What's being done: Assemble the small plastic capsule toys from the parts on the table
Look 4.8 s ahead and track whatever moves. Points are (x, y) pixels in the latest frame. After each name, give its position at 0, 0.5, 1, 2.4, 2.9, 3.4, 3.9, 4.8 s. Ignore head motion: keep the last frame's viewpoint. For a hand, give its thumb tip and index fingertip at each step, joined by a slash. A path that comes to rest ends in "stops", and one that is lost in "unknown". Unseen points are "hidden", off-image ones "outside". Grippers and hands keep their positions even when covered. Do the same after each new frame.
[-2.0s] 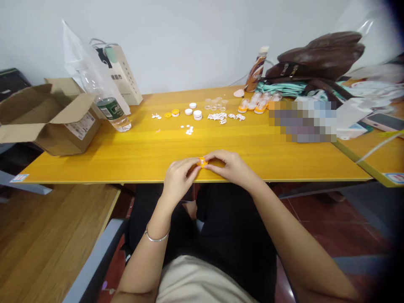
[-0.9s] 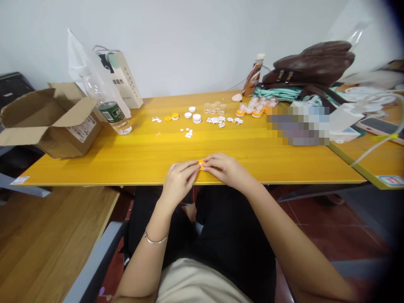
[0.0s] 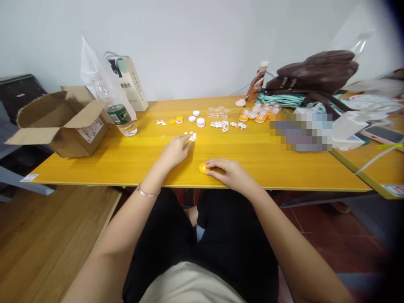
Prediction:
small white plastic insert: hidden (189, 151) hidden (203, 172) (202, 168) stops
small white plastic insert: hidden hidden hidden hidden hidden (192, 146) (198, 150) (214, 158)
left hand: (189, 146)/(192, 140) (187, 149)/(188, 152) (188, 152)/(187, 155) (199, 172)/(202, 170) (192, 145)/(192, 147) (191, 145)/(191, 148) (189, 148)/(188, 151) (212, 158)/(211, 159)
right hand: (208, 171)/(204, 169) (208, 172)/(204, 169) (208, 173)/(205, 162) (208, 174)/(204, 166) (208, 172)/(206, 167) (207, 172)/(205, 167) (208, 171)/(206, 165) (218, 161)/(212, 159)

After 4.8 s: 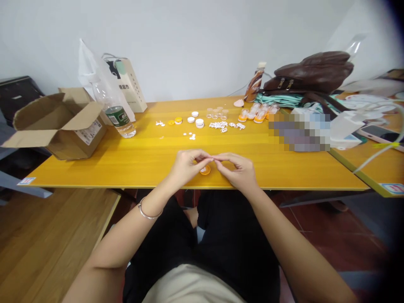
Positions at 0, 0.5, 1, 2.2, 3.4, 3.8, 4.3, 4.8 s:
small white plastic insert: (213, 159) (210, 166) (207, 172) (207, 172) (210, 167) (211, 165) (210, 166) (211, 163)
left hand: (212, 159)/(211, 160) (211, 176)/(208, 167) (209, 176)/(208, 164) (208, 176)/(208, 164) (207, 165)/(208, 166) (203, 159)/(206, 157) (207, 163)/(205, 158) (198, 130)/(197, 127)
right hand: (217, 161)/(211, 159) (211, 169)/(206, 171) (212, 173)/(207, 175) (216, 170)/(209, 173) (206, 174)/(209, 160) (207, 170)/(210, 160) (207, 173)/(207, 161) (207, 170)/(208, 158)

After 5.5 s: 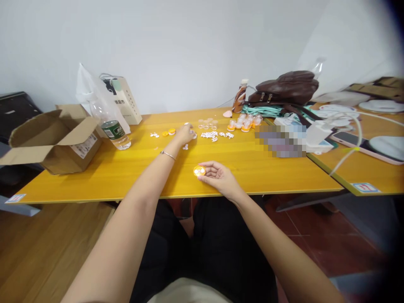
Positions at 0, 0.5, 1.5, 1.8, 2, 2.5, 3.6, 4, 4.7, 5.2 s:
white round plastic shell: (193, 132) (189, 137) (189, 173) (191, 173) (192, 173) (194, 176) (196, 178) (197, 174) (194, 172) (189, 170)
left hand: (195, 134)/(194, 129) (187, 134)/(192, 129) (189, 177)/(190, 165) (191, 179)/(191, 167) (191, 179)/(193, 167) (194, 182)/(195, 170) (197, 185)/(199, 173) (197, 180)/(201, 170) (197, 178)/(197, 169) (192, 174)/(192, 164)
right hand: (198, 178)/(199, 166) (198, 179)/(199, 167) (196, 183)/(200, 173) (196, 185)/(200, 174) (196, 185)/(199, 173) (196, 185)/(199, 174) (197, 185)/(199, 175) (199, 176)/(199, 170) (198, 174)/(202, 168) (225, 141)/(224, 137)

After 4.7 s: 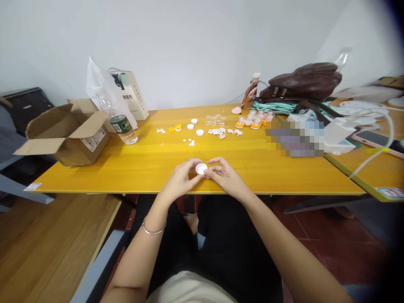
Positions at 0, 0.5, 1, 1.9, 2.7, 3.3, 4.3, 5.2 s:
white perforated plastic plate: hidden hidden hidden hidden (213, 144) (204, 155) (201, 169) (213, 192)
white perforated plastic plate: hidden hidden hidden hidden (211, 148) (202, 158) (199, 170) (206, 193)
left hand: (204, 175)/(203, 166) (198, 171)/(198, 160) (201, 169)/(198, 157) (195, 149)/(196, 149) (217, 163)/(220, 158) (200, 156)/(201, 157) (198, 173)/(204, 166) (204, 198)/(210, 187)
right hand: (205, 171)/(209, 165) (233, 138)/(232, 134) (225, 140)/(224, 141) (237, 137)/(237, 137) (212, 139)/(210, 149) (207, 154)/(206, 156) (202, 169)/(203, 173) (214, 198)/(210, 200)

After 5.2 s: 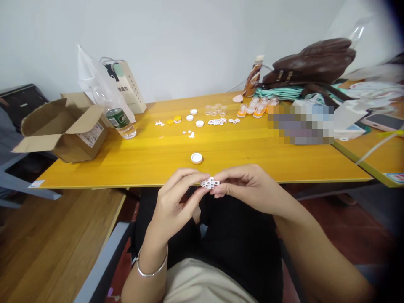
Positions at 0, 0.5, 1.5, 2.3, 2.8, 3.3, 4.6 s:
white perforated plastic plate: (214, 183) (219, 178) (215, 169) (208, 167) (214, 161) (208, 168) (205, 169)
white perforated plastic plate: (206, 183) (211, 182) hidden hidden hidden (203, 128) (203, 128)
white slotted plastic piece: hidden hidden hidden (204, 128) (203, 127) (192, 165) (201, 171)
left hand: (205, 189)/(211, 178) (208, 188)/(214, 175) (211, 125)/(213, 122) (204, 126)/(207, 126) (201, 130)/(199, 132) (194, 170)/(187, 172) (198, 177)/(205, 165)
right hand: (215, 189)/(211, 190) (213, 181)/(218, 189) (221, 173)/(223, 170) (213, 170)/(216, 167) (219, 163)/(222, 161) (213, 173)/(215, 168) (207, 173)/(203, 165)

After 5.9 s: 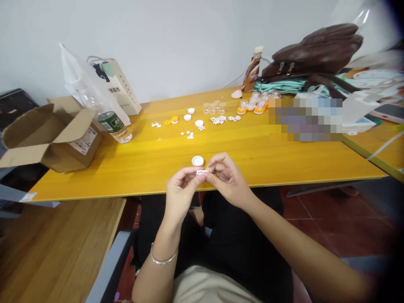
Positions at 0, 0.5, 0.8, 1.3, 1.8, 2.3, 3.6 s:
white round plastic shell: (198, 161) (199, 162) (200, 162) (199, 163) (200, 164) (204, 169) (205, 167)
white perforated plastic plate: (204, 173) (195, 157) (196, 158) (196, 159) (199, 160) (203, 167) (205, 165)
white slotted plastic piece: (200, 173) (193, 156) (195, 158) (195, 159) (198, 160) (202, 166) (205, 165)
left hand: (202, 176)/(202, 169) (196, 159)/(196, 151) (196, 159)/(197, 155) (196, 160)/(199, 157) (197, 161)/(202, 157) (203, 168)/(206, 164) (206, 167)/(208, 167)
right hand: (206, 173)/(211, 167) (200, 170)/(201, 156) (200, 168)/(199, 155) (200, 168)/(197, 154) (200, 168)/(198, 157) (205, 174)/(205, 165) (205, 172)/(204, 161)

